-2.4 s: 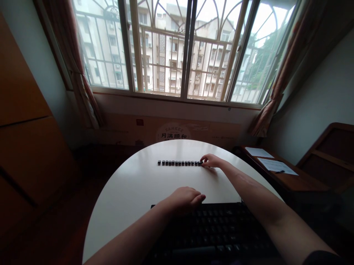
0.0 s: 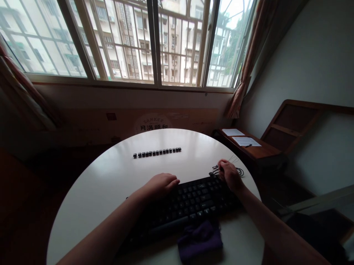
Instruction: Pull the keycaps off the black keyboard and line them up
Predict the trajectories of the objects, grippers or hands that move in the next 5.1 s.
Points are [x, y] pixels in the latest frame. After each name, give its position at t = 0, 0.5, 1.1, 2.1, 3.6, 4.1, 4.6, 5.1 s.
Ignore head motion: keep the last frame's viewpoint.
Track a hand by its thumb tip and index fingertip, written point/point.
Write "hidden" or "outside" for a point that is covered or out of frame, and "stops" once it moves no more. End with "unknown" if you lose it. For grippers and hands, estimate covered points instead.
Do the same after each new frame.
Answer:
wire keycap puller: [225, 166] [188, 160] [174, 153] [180, 147] hidden hidden hidden [224, 158]
black keycap: [211, 174] [182, 170] [165, 162] [171, 150] hidden hidden [182, 149] [182, 149]
left hand: [179, 181]/[176, 190] [178, 175]/[178, 176] [168, 163]/[168, 171] [169, 166]/[172, 165] [176, 187]/[180, 187] stops
right hand: [220, 163]/[221, 168] [185, 162]/[187, 167] [170, 146]/[170, 159] [172, 155]/[171, 152] unknown

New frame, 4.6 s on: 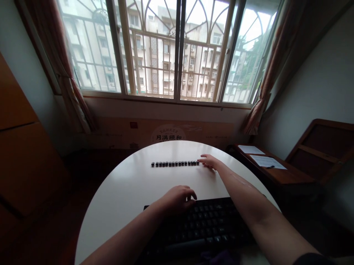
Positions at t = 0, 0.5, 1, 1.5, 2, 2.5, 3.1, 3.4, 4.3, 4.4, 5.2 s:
wire keycap puller: hidden [247, 177] [246, 189] [246, 186] [243, 191] [250, 188] [217, 208] [214, 207] [208, 201] [208, 198] hidden
black keycap: hidden hidden hidden hidden hidden [235, 193] [199, 194] [198, 189] hidden hidden [202, 163]
left hand: [194, 203]/[198, 202] [194, 202]/[196, 203] [194, 201]/[196, 203] [195, 200]/[197, 202] [195, 200]/[196, 202] [195, 200]/[196, 202] [201, 194]/[196, 198] [200, 194]/[195, 199] [198, 195]/[200, 202] [198, 194]/[203, 199] [190, 194]/[179, 204]
right hand: [199, 159]/[200, 158] [251, 163]/[236, 173] [243, 177]/[239, 186] [240, 176]/[241, 189] [237, 182]/[237, 195] [248, 177]/[245, 189] [213, 212]/[206, 212] [211, 210]/[205, 210] [201, 199]/[192, 192] [199, 197]/[191, 191] [201, 163]/[201, 162]

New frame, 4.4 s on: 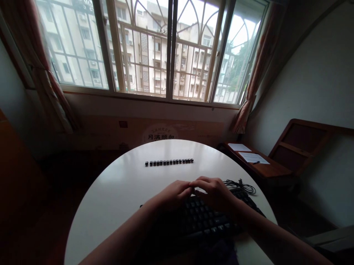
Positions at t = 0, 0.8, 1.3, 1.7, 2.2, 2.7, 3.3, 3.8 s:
wire keycap puller: [205, 193] hidden hidden [211, 156] [171, 196] [155, 196] [149, 207] [170, 179]
left hand: [195, 189]/[199, 194] [186, 191]/[176, 201] [187, 193]/[175, 203] [181, 179]/[170, 195] [164, 168]/[159, 178] [164, 169]/[159, 178] [166, 169]/[159, 178] [166, 171]/[165, 179]
right hand: [195, 192]/[188, 187] [195, 161]/[194, 160] [195, 163]/[194, 160] [201, 145]/[199, 153] [161, 213]/[158, 210] [145, 200]/[149, 202] [141, 220]/[145, 217] [167, 173]/[167, 178]

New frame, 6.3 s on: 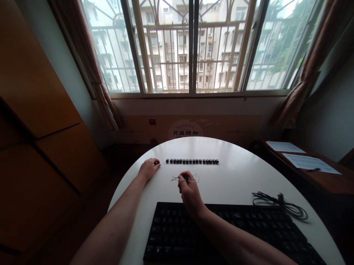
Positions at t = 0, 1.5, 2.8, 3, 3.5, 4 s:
wire keycap puller: [185, 178] [173, 193] [187, 180] [189, 178] stops
black keycap: hidden hidden hidden [175, 178] [176, 173] [158, 156]
left hand: [160, 164]/[160, 163] [187, 175]/[178, 183] [183, 173]/[177, 183] [180, 172]/[178, 178] [180, 176]/[181, 174] [161, 155]/[161, 155]
right hand: [179, 176]/[179, 179] [164, 197]/[166, 202] unknown

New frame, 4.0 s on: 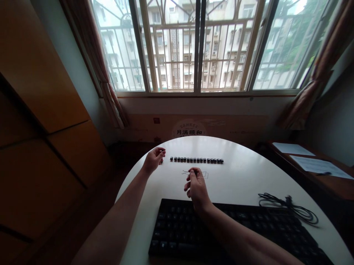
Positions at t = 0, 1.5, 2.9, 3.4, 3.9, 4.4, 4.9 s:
black keycap: [163, 152] [165, 161] stops
left hand: [166, 152]/[165, 152] [164, 162]/[167, 160] [165, 163]/[166, 160] [166, 163]/[167, 161] [163, 160]/[163, 154] [165, 162]/[167, 160] [165, 162]/[167, 160]
right hand: [191, 170]/[189, 172] [185, 173]/[184, 175] stops

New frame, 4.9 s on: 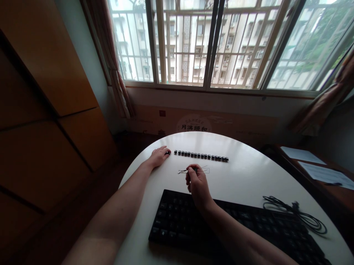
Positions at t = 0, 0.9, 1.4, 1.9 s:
wire keycap puller: [194, 170] [183, 180] [179, 185] [175, 191]
left hand: [168, 155]/[171, 153] [180, 183]/[174, 185] [173, 192]/[172, 190] [173, 191]/[174, 188]
right hand: [188, 168]/[188, 170] [176, 182]/[175, 188] [174, 189]/[174, 193] [170, 201]/[173, 202]

